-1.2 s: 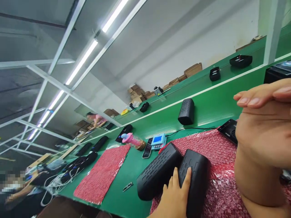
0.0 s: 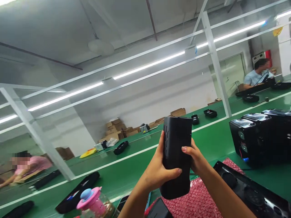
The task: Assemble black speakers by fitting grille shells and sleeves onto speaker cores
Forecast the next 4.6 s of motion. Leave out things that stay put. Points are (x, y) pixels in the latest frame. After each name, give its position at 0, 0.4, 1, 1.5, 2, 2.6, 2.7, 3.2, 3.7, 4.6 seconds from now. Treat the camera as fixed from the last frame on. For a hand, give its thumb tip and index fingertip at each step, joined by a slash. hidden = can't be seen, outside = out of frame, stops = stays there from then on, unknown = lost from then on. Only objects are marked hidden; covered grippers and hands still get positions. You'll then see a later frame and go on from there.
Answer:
black speaker with patterned grille: (176, 157) (171, 153) (170, 149) (164, 149) (163, 150) (163, 150) (164, 149) (163, 150) (164, 149) (169, 145)
left hand: (181, 169)/(162, 132) (180, 165)/(166, 129) (180, 172)/(163, 129) (173, 170)/(160, 128) (174, 167)/(163, 128) (174, 168)/(162, 128) (173, 168)/(161, 128) (175, 169)/(162, 128) (175, 170)/(162, 129) (177, 168)/(162, 128)
right hand: (182, 148)/(181, 138) (182, 144)/(184, 137) (176, 162)/(181, 136) (168, 162)/(177, 138) (168, 161)/(177, 138) (168, 163)/(178, 138) (168, 162)/(178, 138) (168, 163)/(178, 138) (169, 164)/(178, 139) (172, 160)/(182, 138)

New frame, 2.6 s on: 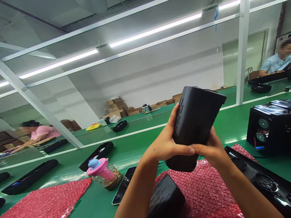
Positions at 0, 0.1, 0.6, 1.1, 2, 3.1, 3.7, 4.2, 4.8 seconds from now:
black speaker with patterned grille: (195, 128) (196, 128) (195, 128) (196, 128) (204, 123) (210, 104) (182, 132) (188, 128) (188, 128)
black speaker with patterned grille: (166, 197) (166, 197) (166, 197) (166, 197) (166, 197) (166, 197) (166, 197) (166, 197) (149, 207)
left hand: (197, 151)/(177, 104) (197, 152)/(177, 104) (198, 153)/(179, 103) (198, 154)/(178, 104) (200, 152)/(180, 104) (206, 137)/(183, 104) (183, 129)/(177, 125) (180, 167)/(176, 152) (164, 203)/(153, 162)
right hand: (188, 145)/(198, 117) (189, 144)/(198, 118) (189, 145)/(199, 117) (190, 147)/(200, 119) (195, 142)/(207, 118) (236, 126)/(249, 101) (255, 105)/(255, 102) (242, 106)/(239, 104) (222, 119)/(221, 117)

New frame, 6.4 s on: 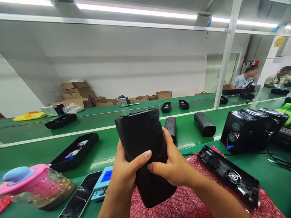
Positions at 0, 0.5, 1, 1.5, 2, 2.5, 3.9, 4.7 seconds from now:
black speaker with patterned grille: (145, 156) (141, 155) (140, 151) (143, 151) (143, 155) (145, 153) (152, 154) (155, 155)
left hand: (153, 148)/(137, 130) (151, 152)/(133, 130) (150, 155)/(130, 129) (151, 151)/(131, 127) (149, 153)/(134, 128) (150, 151)/(135, 128) (151, 149)/(136, 128) (151, 149)/(134, 128)

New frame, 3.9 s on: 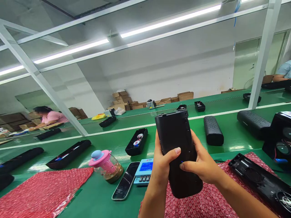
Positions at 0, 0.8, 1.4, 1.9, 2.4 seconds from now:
left hand: (180, 148)/(165, 127) (180, 148)/(163, 127) (188, 154)/(167, 127) (188, 159)/(166, 127) (179, 153)/(168, 127)
right hand: (182, 165)/(186, 129) (182, 164)/(187, 129) (185, 157)/(190, 128) (184, 160)/(193, 129) (181, 164)/(193, 129)

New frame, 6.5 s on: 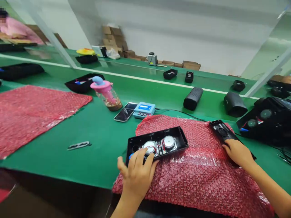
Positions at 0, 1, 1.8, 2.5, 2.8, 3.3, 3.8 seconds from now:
open black speaker core with two drivers: (157, 145) (165, 160) (165, 160) (157, 163) (157, 167) (147, 165) (143, 164)
black curved grille shell: (230, 140) (214, 154) (215, 157) (167, 160) (170, 161) (171, 166) (172, 163)
left hand: (155, 158)/(153, 155) (155, 173)/(158, 174) (154, 178)/(158, 174) (158, 176)/(159, 171) (153, 181)/(158, 175) (155, 180)/(158, 175) (155, 179)/(159, 173)
right hand: (225, 144)/(224, 146) (228, 162)/(214, 153) (220, 170)/(202, 134) (163, 172)/(149, 135) (165, 171)/(152, 135) (164, 177)/(150, 142) (163, 174)/(150, 141)

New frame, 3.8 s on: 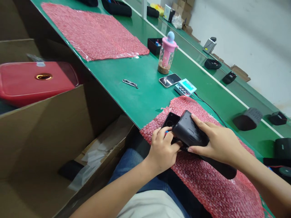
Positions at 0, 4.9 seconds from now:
black curved grille shell: (203, 144) (192, 134)
left hand: (178, 145)/(182, 143) (165, 141)/(158, 112)
right hand: (189, 147)/(192, 115) (183, 147)/(180, 118)

